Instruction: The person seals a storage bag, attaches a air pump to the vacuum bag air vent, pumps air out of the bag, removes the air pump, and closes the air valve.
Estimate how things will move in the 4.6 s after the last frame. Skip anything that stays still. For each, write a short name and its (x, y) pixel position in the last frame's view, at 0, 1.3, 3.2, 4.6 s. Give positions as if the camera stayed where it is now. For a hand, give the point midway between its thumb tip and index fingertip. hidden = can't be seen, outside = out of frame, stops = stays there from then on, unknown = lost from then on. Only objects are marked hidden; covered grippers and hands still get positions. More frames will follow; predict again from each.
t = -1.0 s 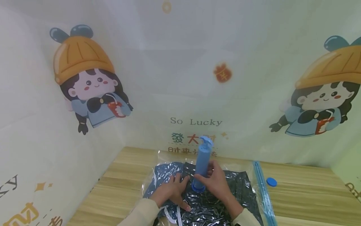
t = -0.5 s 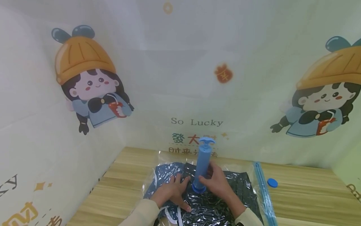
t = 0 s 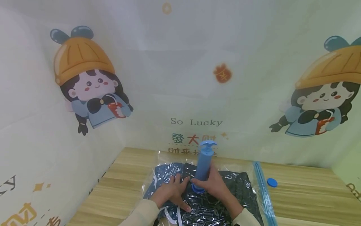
light blue hand air pump: (203, 166) (237, 156) (296, 192) (296, 192)
right hand: (193, 163) (226, 156) (279, 176) (256, 178)

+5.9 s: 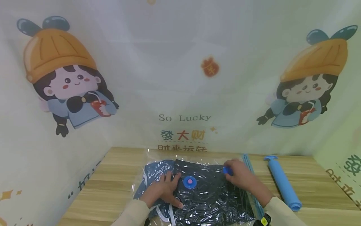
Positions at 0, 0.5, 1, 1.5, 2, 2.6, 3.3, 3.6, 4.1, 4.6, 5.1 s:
round blue valve cap: (227, 171) (196, 180) (190, 180) stops
right hand: (217, 167) (188, 175) (182, 175) stops

